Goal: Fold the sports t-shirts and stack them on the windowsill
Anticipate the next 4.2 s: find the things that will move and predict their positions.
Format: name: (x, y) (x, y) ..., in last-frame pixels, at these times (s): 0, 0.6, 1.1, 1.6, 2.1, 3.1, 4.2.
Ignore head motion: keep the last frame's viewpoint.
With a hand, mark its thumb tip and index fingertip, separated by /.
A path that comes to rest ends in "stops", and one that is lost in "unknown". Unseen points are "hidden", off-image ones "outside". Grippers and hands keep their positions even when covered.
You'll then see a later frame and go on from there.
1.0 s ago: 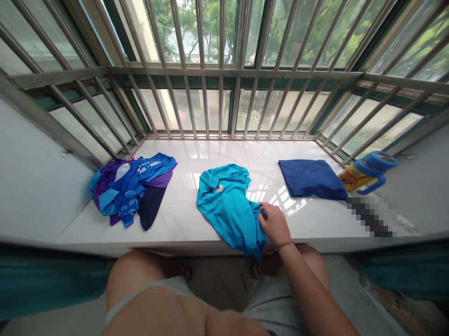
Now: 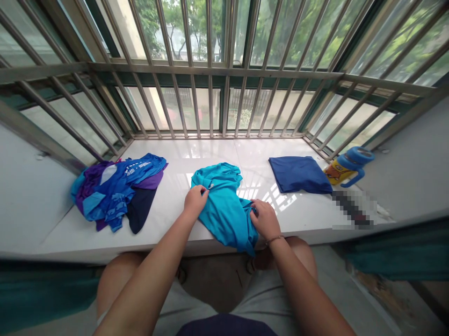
turquoise sports t-shirt: (224, 205) (212, 215) (210, 217) (206, 225) (217, 254) (205, 270) (214, 238)
left hand: (208, 190)/(207, 191) (181, 226)/(177, 232) (173, 216)/(180, 214) (197, 207)/(196, 193) (164, 222)/(169, 223) (127, 275)/(123, 276) (134, 187)/(132, 189)
right hand: (252, 211)/(249, 209) (248, 210)/(245, 213) (221, 182)/(222, 176) (225, 211)/(220, 210) (265, 237)/(261, 238) (283, 253)/(273, 250) (291, 173)/(286, 176)

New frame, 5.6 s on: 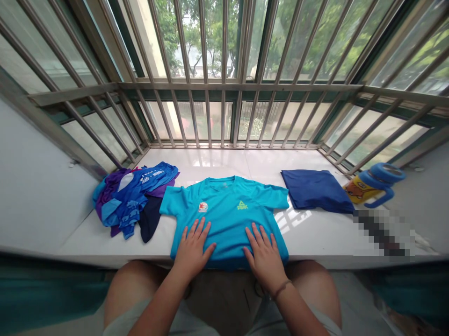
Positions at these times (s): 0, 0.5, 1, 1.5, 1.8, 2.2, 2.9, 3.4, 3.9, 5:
turquoise sports t-shirt: (227, 220) (228, 230) (231, 225) (228, 227) (226, 228) (228, 227) (228, 228) (225, 228) (216, 225) (222, 230)
left hand: (211, 242)/(211, 223) (239, 206)/(238, 199) (241, 195)/(240, 186) (235, 193)/(238, 186) (230, 188)/(235, 181) (240, 194)/(238, 186) (240, 192)/(236, 182) (230, 185)/(231, 177) (172, 208)/(164, 219) (187, 232)/(193, 222)
right hand: (245, 247)/(244, 228) (282, 205)/(289, 207) (277, 195)/(278, 195) (259, 240)/(251, 239) (271, 232)/(264, 227) (271, 217)/(269, 215) (253, 229)/(252, 214) (254, 228)/(253, 215) (254, 227)/(253, 215) (249, 219)/(248, 212)

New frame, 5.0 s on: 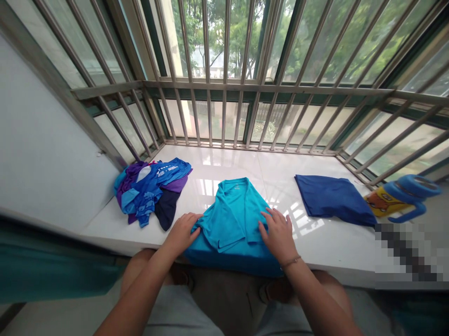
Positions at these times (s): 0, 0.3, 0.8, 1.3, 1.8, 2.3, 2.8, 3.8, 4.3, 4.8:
turquoise sports t-shirt: (232, 228) (232, 228) (222, 226) (226, 228) (227, 223) (227, 224) (229, 224) (233, 220) (233, 221) (233, 225)
left hand: (197, 227)/(204, 217) (198, 226)/(203, 222) (185, 218)/(186, 220) (187, 217)/(188, 214) (184, 218)/(187, 215) (184, 218)/(191, 214) (183, 222)/(190, 218) (219, 168)/(216, 169) (209, 210)/(209, 211) (209, 194)/(210, 194)
right hand: (260, 220)/(259, 213) (219, 194)/(225, 193) (213, 177)/(215, 179) (218, 207)/(221, 210) (226, 225)/(226, 224) (224, 184)/(219, 176) (220, 175)/(219, 176) (245, 173)/(246, 172) (261, 213)/(256, 215) (267, 199)/(266, 200)

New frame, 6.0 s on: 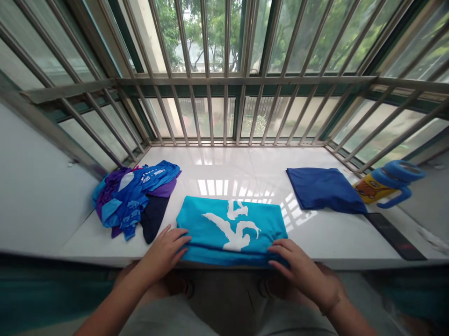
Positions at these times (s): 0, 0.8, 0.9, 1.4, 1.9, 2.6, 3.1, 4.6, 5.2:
left hand: (185, 247)/(193, 240) (185, 217)/(182, 215) (186, 217)/(182, 215) (187, 218)/(181, 222) (186, 229)/(177, 231) (182, 226)/(177, 227) (188, 238)/(189, 231) (207, 214)/(214, 212) (210, 217)/(207, 217)
right hand: (272, 260)/(266, 253) (290, 247)/(288, 244) (295, 244)/(293, 241) (284, 234)/(286, 238) (287, 232)/(289, 239) (283, 233)/(287, 236) (281, 256)/(291, 277) (233, 235)/(223, 232) (226, 251)/(214, 248)

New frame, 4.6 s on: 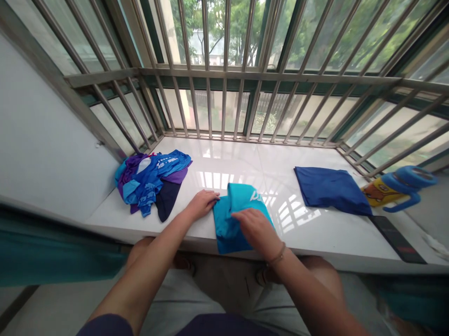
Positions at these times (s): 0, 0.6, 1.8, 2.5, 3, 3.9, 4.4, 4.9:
turquoise sports t-shirt: (240, 215) (239, 218) (238, 221) (275, 203) (327, 188) stops
blue Yantai marathon t-shirt: (152, 177) (152, 177) (152, 177) (152, 177) (152, 177) (152, 177) (154, 174) (182, 187)
left hand: (215, 202)/(222, 201) (218, 205)/(215, 204) (214, 196)/(213, 198) (211, 194)/(212, 196) (211, 194)/(212, 197) (200, 193)/(199, 188) (147, 186)/(142, 185) (199, 217)/(202, 217)
right hand: (240, 221)/(231, 218) (232, 235)/(222, 231) (254, 216)/(261, 212) (287, 193)/(287, 194) (350, 166)/(370, 168) (273, 222)/(273, 214) stops

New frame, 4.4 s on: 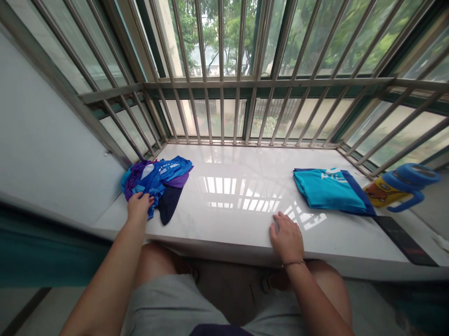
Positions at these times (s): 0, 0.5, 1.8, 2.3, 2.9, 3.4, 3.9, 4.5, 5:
blue Yantai marathon t-shirt: (156, 179) (181, 190) (237, 252) (218, 269) (235, 269) (233, 269) (234, 233) (239, 204) (236, 206)
left hand: (150, 191)/(145, 190) (197, 219)/(200, 219) (225, 286)/(236, 274) (178, 280)/(181, 277) (175, 257)/(185, 248) unknown
right hand: (274, 224)/(273, 216) (274, 224)/(272, 216) (242, 279)/(247, 287) (245, 280)/(243, 278) (291, 275)/(283, 265) (322, 264)/(309, 254) unknown

